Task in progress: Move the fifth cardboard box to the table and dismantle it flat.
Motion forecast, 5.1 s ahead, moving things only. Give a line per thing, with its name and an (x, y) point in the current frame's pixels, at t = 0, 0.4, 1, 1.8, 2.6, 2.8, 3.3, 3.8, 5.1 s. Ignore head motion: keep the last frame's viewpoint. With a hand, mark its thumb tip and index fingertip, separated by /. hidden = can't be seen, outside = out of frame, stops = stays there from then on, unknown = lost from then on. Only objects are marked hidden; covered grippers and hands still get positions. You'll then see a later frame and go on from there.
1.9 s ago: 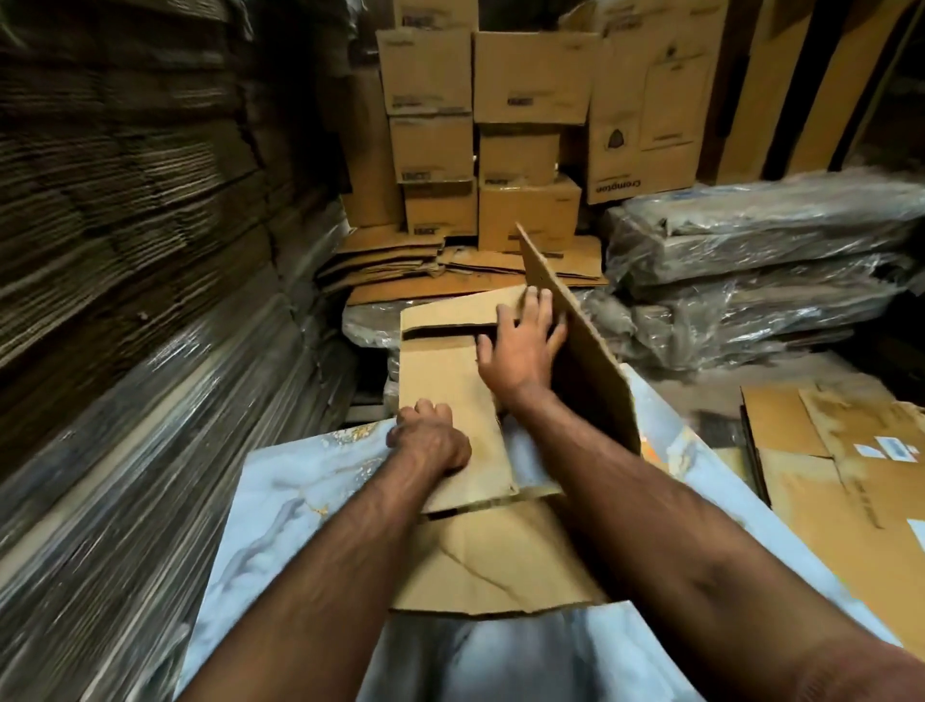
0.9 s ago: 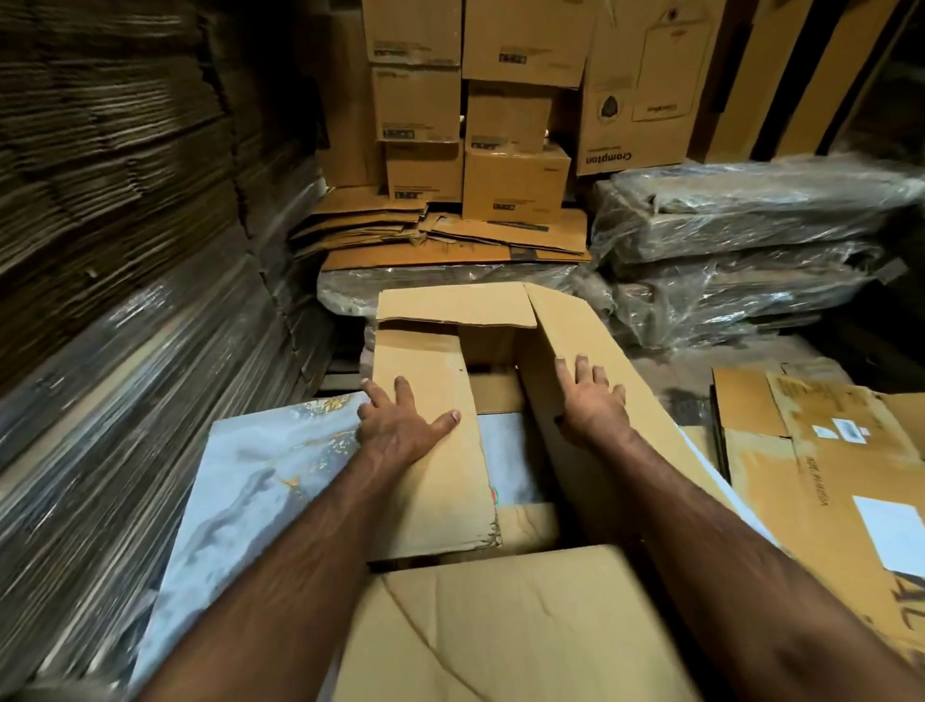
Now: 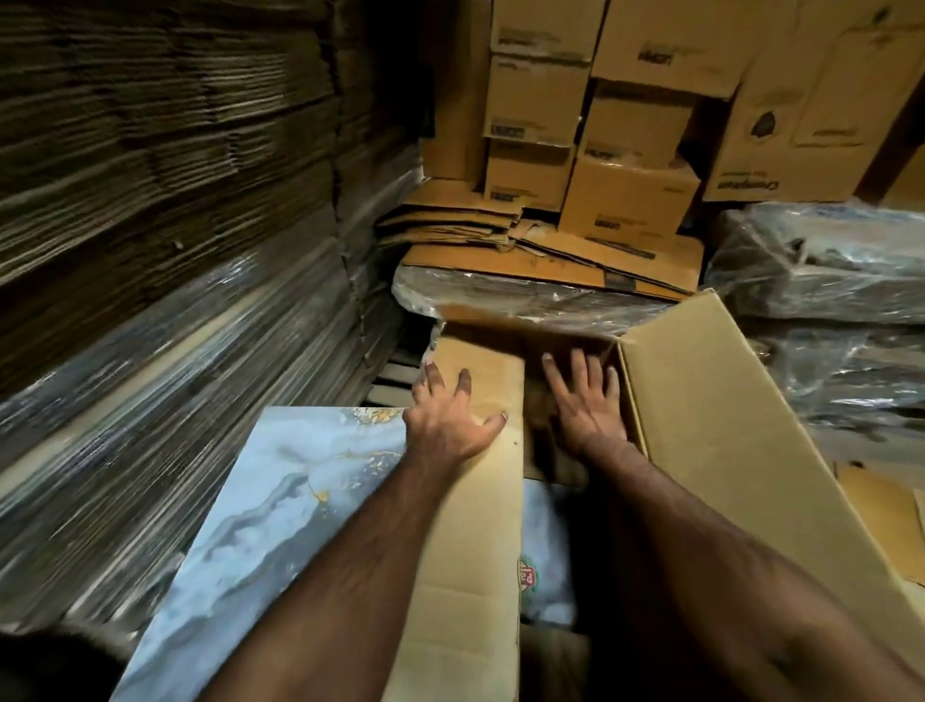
brown cardboard box with orange tape: (542, 528) (543, 496) (561, 520) (543, 546) (527, 539) (522, 529) (499, 452) (570, 417) (627, 335)
left hand: (503, 409)/(461, 367) (505, 415)/(468, 370) (494, 411)/(471, 384) (550, 451)/(526, 422) (435, 502)/(412, 505) (415, 510)/(404, 505) (375, 434)/(377, 416) (421, 387)/(422, 385) (462, 373)/(467, 379)
right hand: (553, 421)/(552, 351) (552, 392)/(557, 324) (600, 472)/(610, 425) (604, 541)/(621, 497) (641, 541)/(666, 531) (643, 526)/(660, 519) (619, 452)/(616, 373) (520, 634)/(535, 586) (613, 376)/(631, 323)

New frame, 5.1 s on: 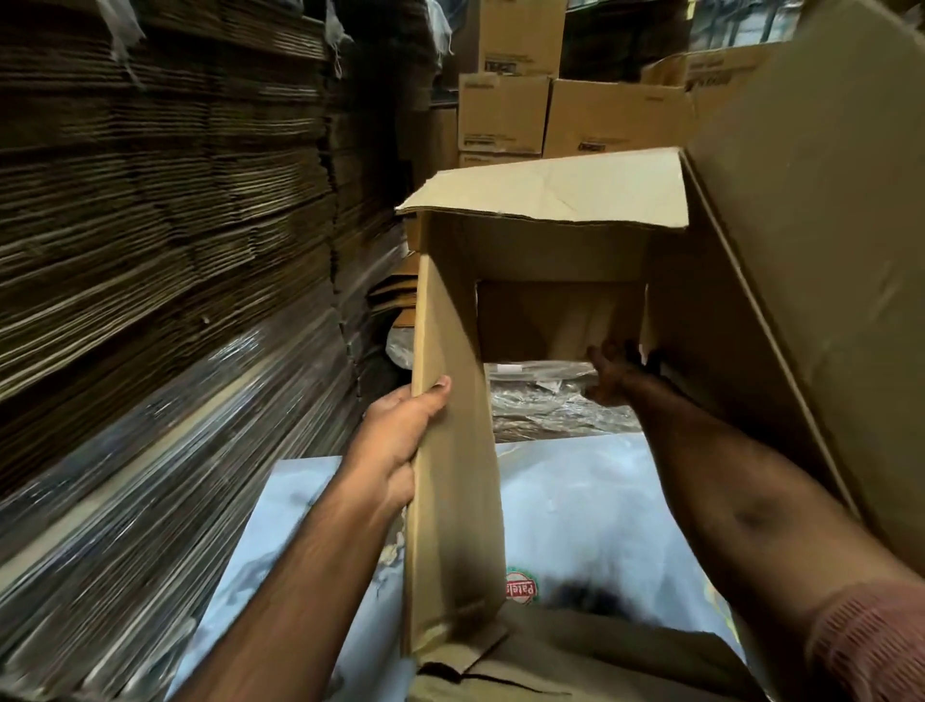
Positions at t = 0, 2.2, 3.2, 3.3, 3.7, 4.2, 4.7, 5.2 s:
brown cardboard box with orange tape: (578, 355) (463, 556) (520, 591) (525, 590) (493, 589) (529, 622) (536, 640) (565, 618)
left hand: (452, 383)/(456, 389) (363, 644)/(369, 641) (319, 686)/(321, 699) outside outside/(224, 696) outside (400, 680)/(401, 687) (453, 645)/(462, 647)
right hand: (578, 395)/(589, 352) (464, 532)/(463, 512) outside/(482, 654) outside/(475, 674) outside/(402, 677) outside outside outside

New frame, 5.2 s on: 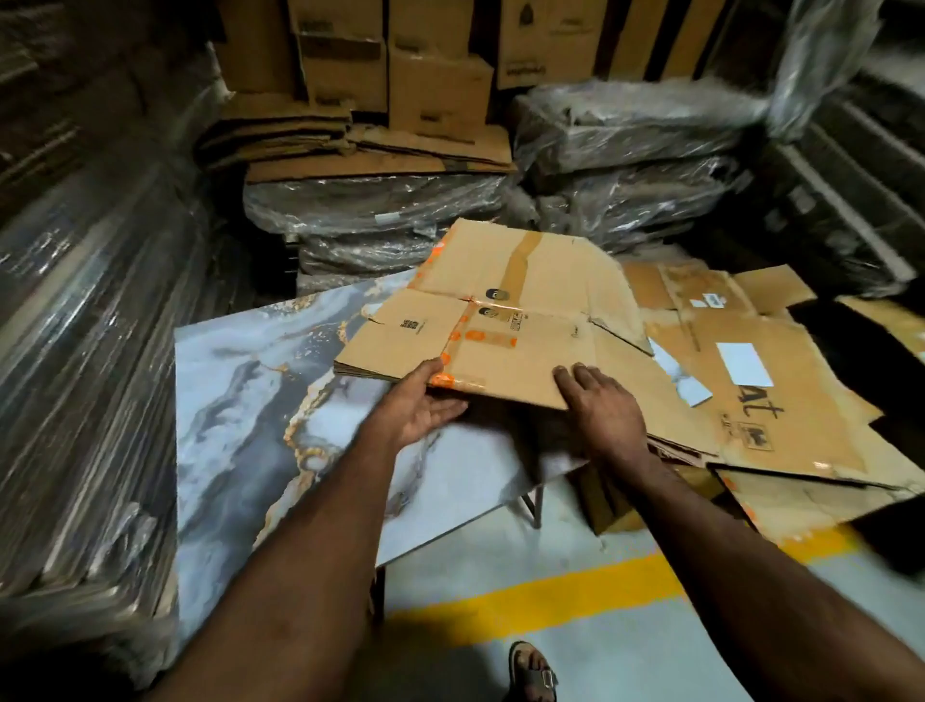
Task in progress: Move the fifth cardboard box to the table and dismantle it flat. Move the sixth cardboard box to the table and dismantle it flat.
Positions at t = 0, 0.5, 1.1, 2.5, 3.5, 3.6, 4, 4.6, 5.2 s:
brown cardboard box with orange tape: (520, 321) (576, 254) (746, 241) (757, 352) hidden hidden hidden hidden hidden
left hand: (447, 363)/(447, 374) (546, 301)/(541, 282) (758, 266)/(751, 258) (752, 378)/(747, 387) (444, 680)/(452, 673) outside outside outside outside
right hand: (576, 417)/(566, 382) (703, 314)/(684, 296) (868, 281)/(855, 261) (794, 419)/(777, 392) (517, 573)/(484, 566) (478, 655)/(438, 649) outside outside outside

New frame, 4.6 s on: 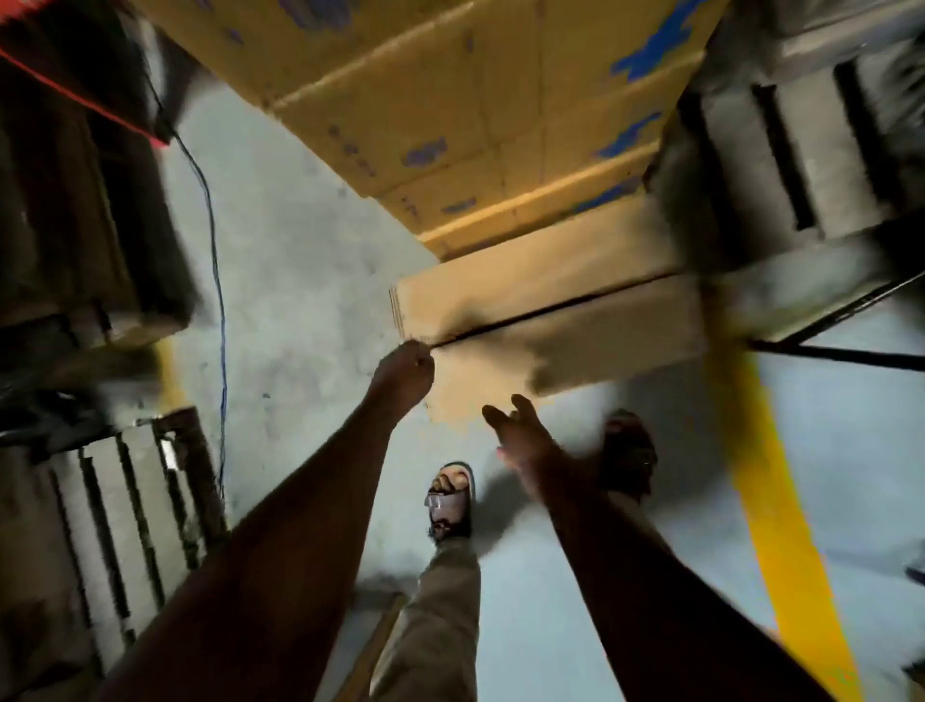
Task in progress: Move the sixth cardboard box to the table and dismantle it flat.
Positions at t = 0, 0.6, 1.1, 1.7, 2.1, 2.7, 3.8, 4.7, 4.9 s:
brown cardboard box with orange tape: (546, 308) (550, 314) (556, 375) (594, 684) hidden hidden hidden hidden hidden
left hand: (424, 360)/(429, 359) (426, 294)/(409, 282) (430, 342)/(426, 343) (546, 669)/(535, 640) unknown
right hand: (479, 413)/(506, 395) (485, 413)/(471, 407) (532, 478)/(519, 472) outside unknown

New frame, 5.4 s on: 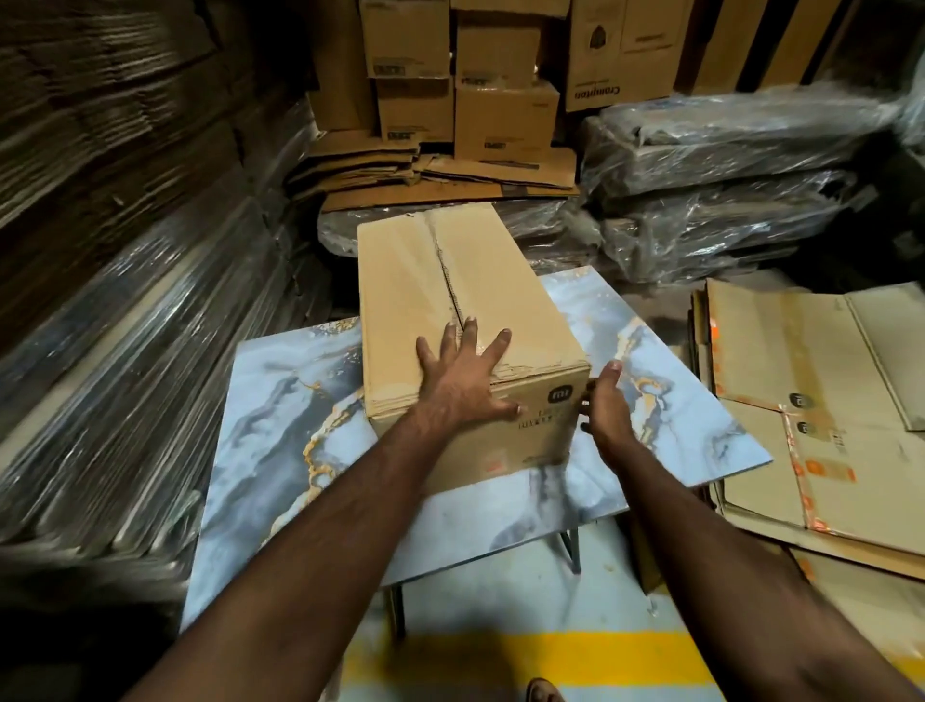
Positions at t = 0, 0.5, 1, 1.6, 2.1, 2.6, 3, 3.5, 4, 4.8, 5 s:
brown cardboard box with orange tape: (470, 347) (404, 338) (373, 347) (429, 355) (428, 357) (426, 358) (439, 345) (443, 340) (434, 344) (428, 344) (426, 341)
left hand: (525, 412)/(506, 329) (413, 390)/(370, 324) (303, 376)/(297, 377) (394, 471)/(434, 457) (371, 457)/(421, 476) (363, 334)/(338, 338) (430, 300)/(348, 306) (447, 325)/(361, 290) (428, 290)/(381, 307) (420, 275)/(386, 297) (422, 276)/(391, 298)
right hand: (618, 353)/(567, 387) (568, 391)/(522, 404) (470, 307)/(452, 314) (401, 364)/(398, 357) (428, 366)/(416, 371) (479, 295)/(468, 299) (488, 238)/(465, 260) (511, 250)/(477, 271) (456, 286)/(459, 306) (390, 322)/(424, 313) (390, 320)/(423, 305)

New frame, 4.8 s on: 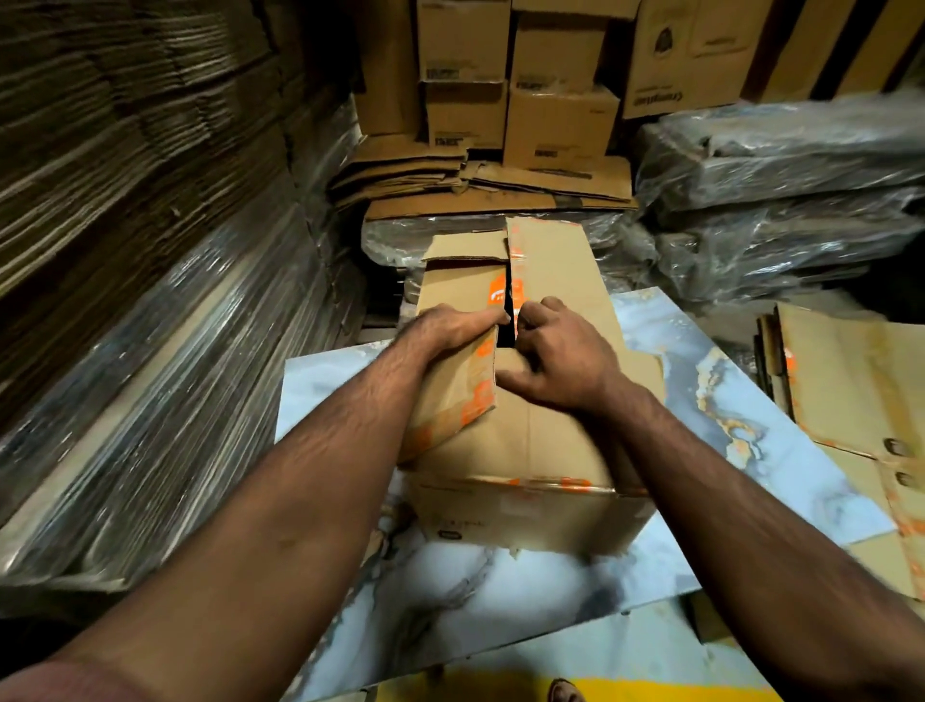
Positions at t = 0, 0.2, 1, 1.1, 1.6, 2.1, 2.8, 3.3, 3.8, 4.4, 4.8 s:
brown cardboard box with orange tape: (523, 391) (524, 388) (526, 401) (526, 404) (529, 429) (522, 412) (528, 388) (547, 399) (546, 373) (551, 340) (543, 335)
left hand: (517, 312)/(466, 330) (521, 314)/(472, 331) (484, 355)/(449, 339) (481, 356)/(446, 324) (463, 375)/(454, 384) (456, 384)/(443, 361) (463, 354)/(440, 343) (481, 350)/(445, 324) (491, 315)/(444, 290) (509, 299)/(460, 272) (509, 300)/(462, 268)
right hand: (489, 368)/(522, 357) (492, 369)/(528, 351) (490, 461)/(531, 454) (494, 490)/(534, 474) (484, 669)/(512, 538) (444, 337)/(484, 313) (502, 319)/(543, 282) (611, 375)/(638, 313) (550, 325)/(545, 279) (546, 255)/(544, 207) (545, 253)/(549, 212)

